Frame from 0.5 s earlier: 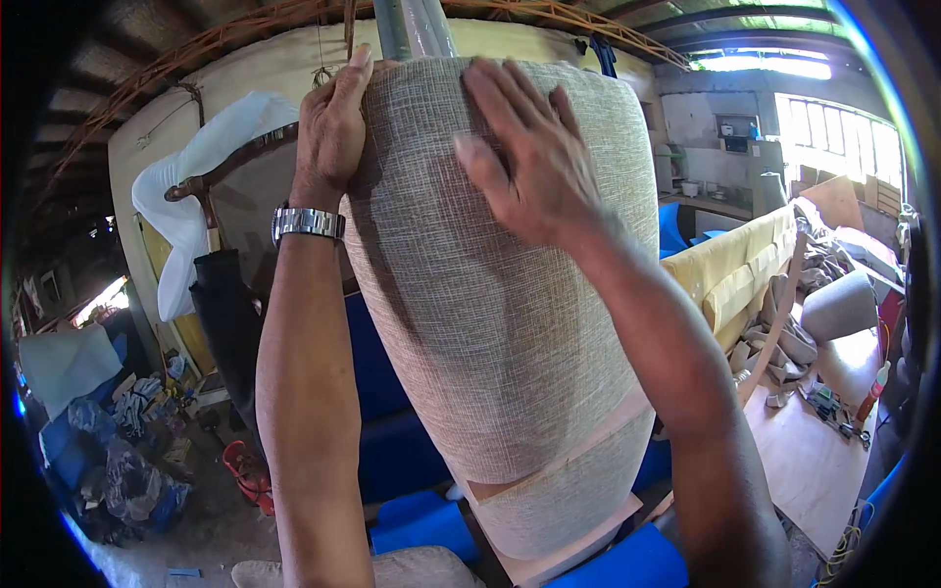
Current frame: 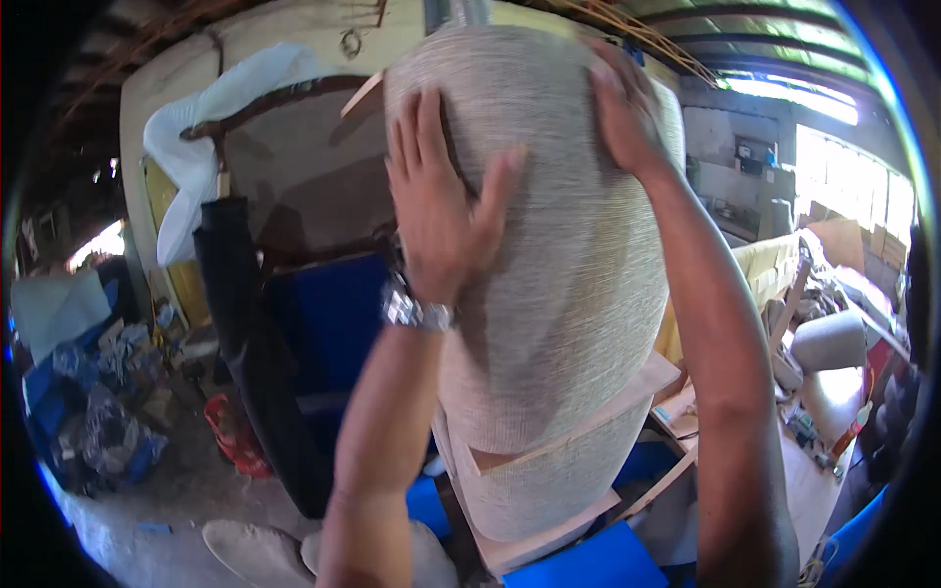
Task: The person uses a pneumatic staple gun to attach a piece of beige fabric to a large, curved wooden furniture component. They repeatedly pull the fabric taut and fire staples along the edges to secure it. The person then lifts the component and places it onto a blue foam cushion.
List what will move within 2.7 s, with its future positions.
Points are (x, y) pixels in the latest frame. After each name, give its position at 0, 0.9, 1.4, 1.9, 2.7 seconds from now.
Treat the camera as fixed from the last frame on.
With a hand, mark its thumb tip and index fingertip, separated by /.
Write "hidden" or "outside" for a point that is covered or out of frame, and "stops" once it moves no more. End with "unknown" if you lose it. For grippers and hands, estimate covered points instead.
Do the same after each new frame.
left hand: (509, 159)/(428, 105) (532, 468)/(507, 434) outside outside outside
right hand: (607, 73)/(607, 49) outside unknown

